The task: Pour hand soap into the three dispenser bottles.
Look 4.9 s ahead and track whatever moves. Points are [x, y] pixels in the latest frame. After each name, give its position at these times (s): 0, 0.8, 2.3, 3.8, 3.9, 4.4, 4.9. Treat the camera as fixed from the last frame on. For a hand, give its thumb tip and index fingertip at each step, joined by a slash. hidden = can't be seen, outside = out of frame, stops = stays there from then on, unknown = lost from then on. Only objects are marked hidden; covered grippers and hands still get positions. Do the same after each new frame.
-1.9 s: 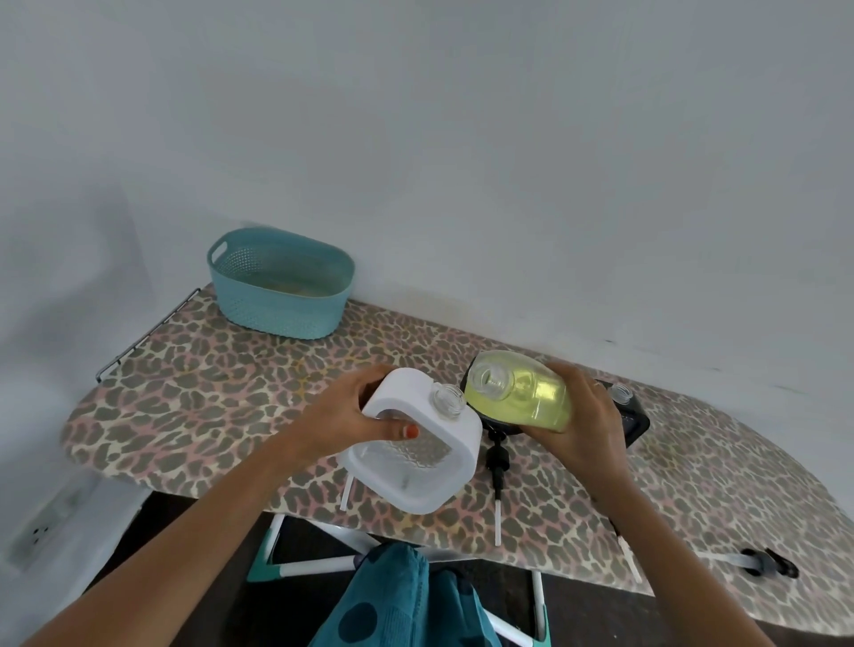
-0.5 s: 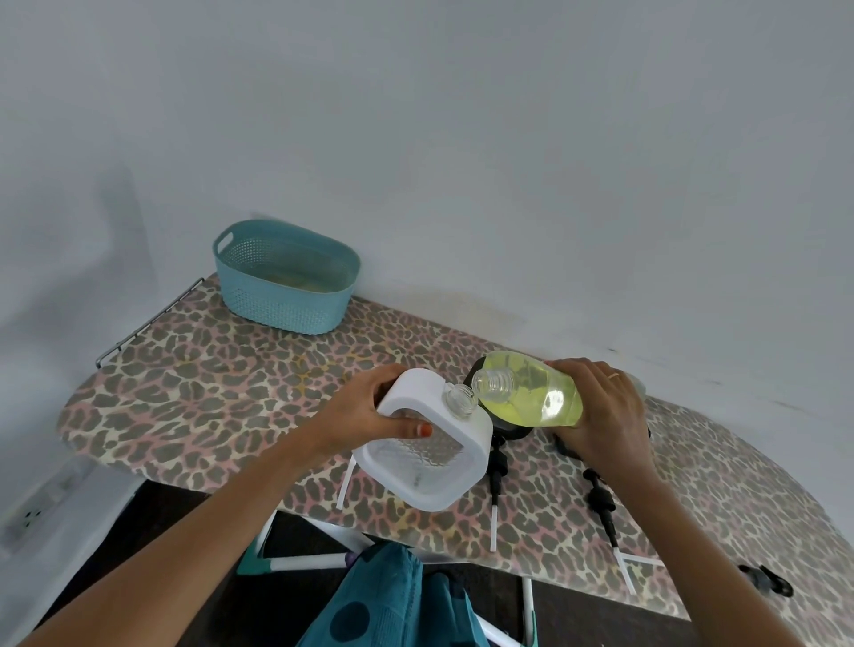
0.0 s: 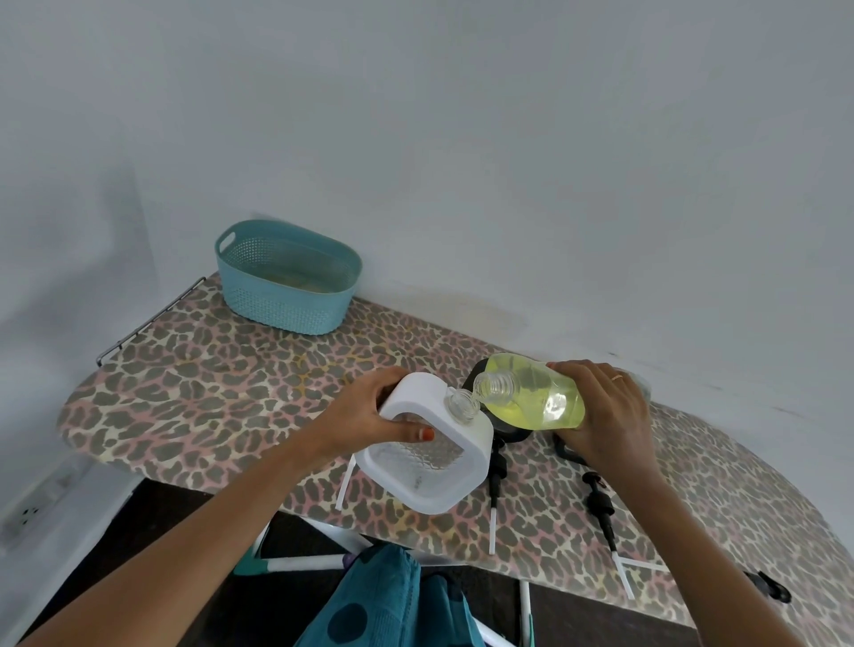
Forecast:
left hand: [436, 434]/[431, 389] [435, 436]/[432, 390] [441, 444]/[440, 394] [432, 448]/[434, 397] stops
right hand: [551, 414]/[555, 373] [557, 413]/[559, 371] [561, 407]/[564, 368] [569, 407]/[568, 369] [567, 409]/[569, 369] [566, 410]/[571, 370] [565, 402]/[571, 368]

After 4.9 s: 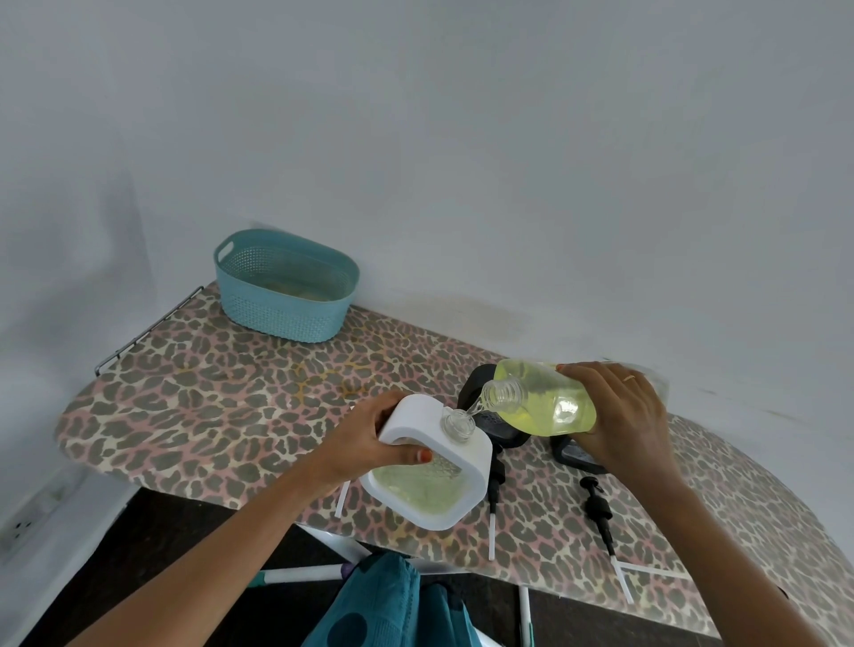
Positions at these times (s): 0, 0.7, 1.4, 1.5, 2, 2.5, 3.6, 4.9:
right hand: [562, 407]/[567, 373] [566, 410]/[569, 375] [568, 403]/[572, 372] [565, 402]/[573, 373] [571, 414]/[570, 376] [568, 416]/[568, 376] [570, 420]/[568, 375] [556, 426]/[559, 382]

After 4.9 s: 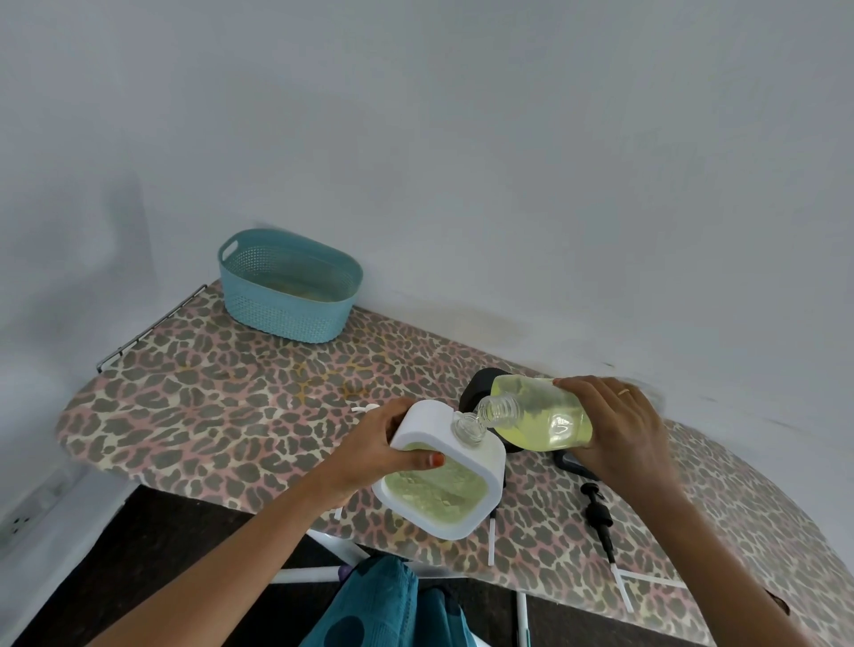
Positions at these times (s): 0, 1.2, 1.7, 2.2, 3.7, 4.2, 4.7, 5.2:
white square dispenser bottle: [439, 470] hidden hidden hidden [392, 360] stops
clear refill bottle of yellow soap: [563, 412] hidden hidden hidden [609, 499] [602, 499] [571, 457] [577, 433]
black square dispenser bottle: [494, 407] [494, 407] [494, 407] [494, 407] [503, 397] [481, 430] [450, 466] [453, 475]

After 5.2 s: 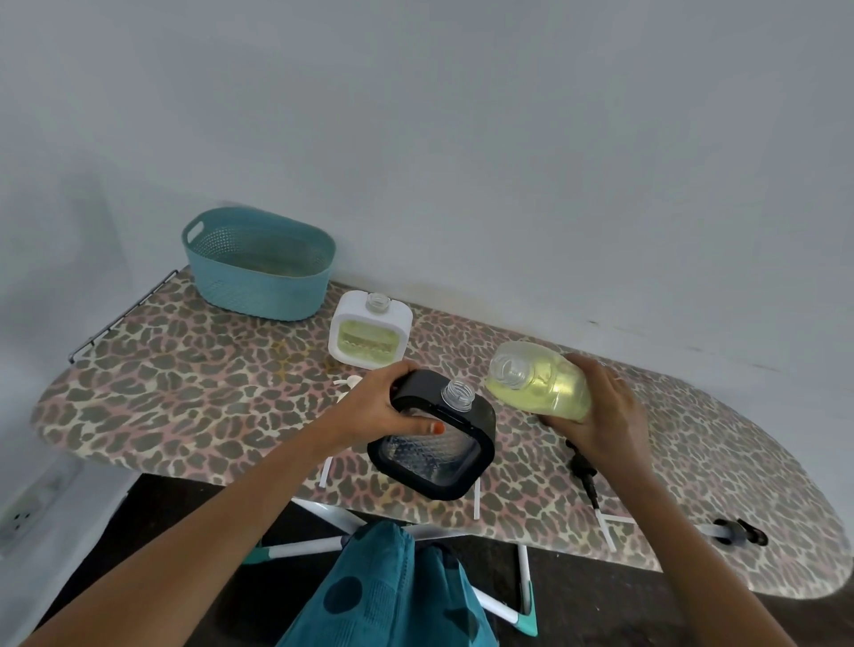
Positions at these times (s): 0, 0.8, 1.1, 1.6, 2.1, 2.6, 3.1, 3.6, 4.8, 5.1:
clear refill bottle of yellow soap: [550, 384] [553, 383] [558, 382] [564, 380] [570, 378] [573, 377] [575, 376] [581, 374] stops
left hand: [442, 425]/[437, 382] [445, 431]/[436, 386] [447, 432]/[437, 386] [448, 433]/[438, 388] [450, 435]/[440, 389] stops
right hand: [532, 409]/[564, 357] [537, 408]/[555, 353] [544, 406]/[558, 351] [552, 400]/[561, 349] [553, 404]/[566, 347] [562, 399]/[568, 347] [558, 389]/[569, 346] [565, 382]/[577, 346] [568, 385]/[578, 343] [577, 389]/[579, 343]

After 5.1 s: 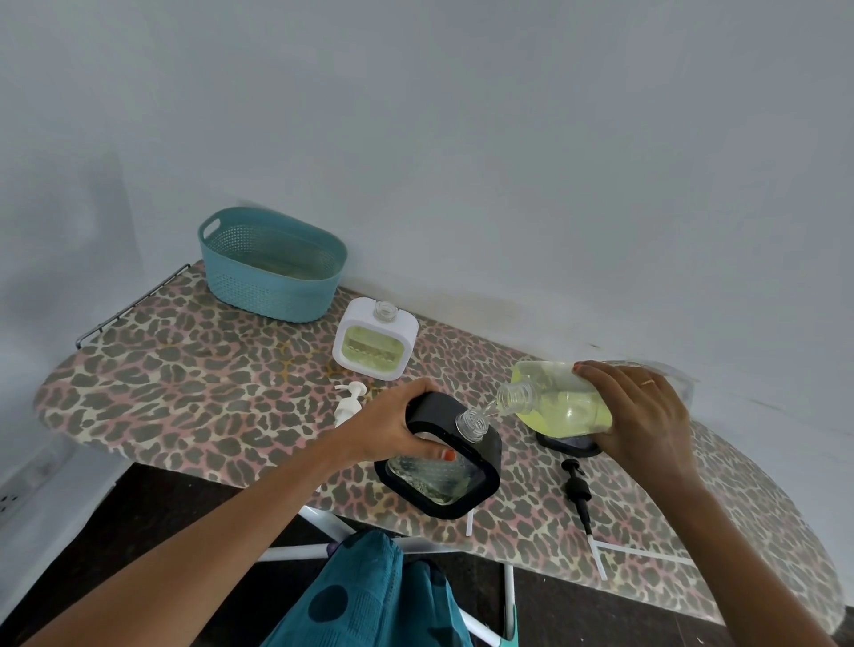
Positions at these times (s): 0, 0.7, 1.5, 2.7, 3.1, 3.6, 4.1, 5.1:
clear refill bottle of yellow soap: [586, 398] [591, 397] [594, 398] [597, 396] [599, 396] [599, 398] [597, 400] [581, 415]
black square dispenser bottle: [439, 455] [442, 456] [442, 457] [446, 458] [448, 460] [450, 460] [450, 463] [457, 464]
right hand: [578, 413]/[584, 367] [597, 416]/[589, 368] [591, 402]/[589, 366] [600, 420]/[593, 370] [606, 417]/[597, 370] [592, 414]/[596, 371] [595, 415]/[594, 370] [571, 439]/[578, 382]

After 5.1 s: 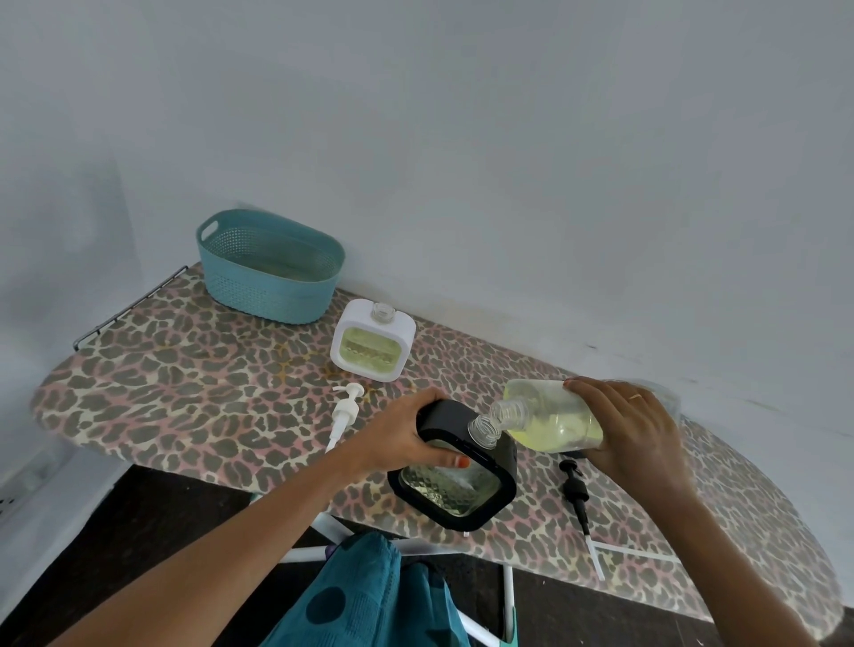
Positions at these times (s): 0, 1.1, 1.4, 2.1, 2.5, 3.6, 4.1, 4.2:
clear refill bottle of yellow soap: [578, 415] [588, 462] [591, 472] [593, 473] [589, 475] [598, 479] [589, 478] [588, 476]
black square dispenser bottle: [454, 464] [492, 381] [491, 365] [489, 382] [490, 389] stops
black square dispenser bottle: [571, 452] [571, 452] [571, 452] [571, 452] [571, 452] [583, 389] [546, 343] [522, 348]
left hand: [465, 460]/[459, 414] [491, 381]/[479, 349] [484, 367]/[478, 333] [483, 384]/[476, 351] [529, 375]/[522, 323] [597, 399]/[582, 359] [567, 351]/[543, 305] [543, 358]/[517, 311]
right hand: [568, 439]/[574, 382] [554, 470]/[604, 442] [552, 476]/[611, 451] [559, 480]/[609, 458] [554, 478]/[607, 459] [571, 476]/[611, 458] [556, 482]/[606, 466] [558, 478]/[603, 461]

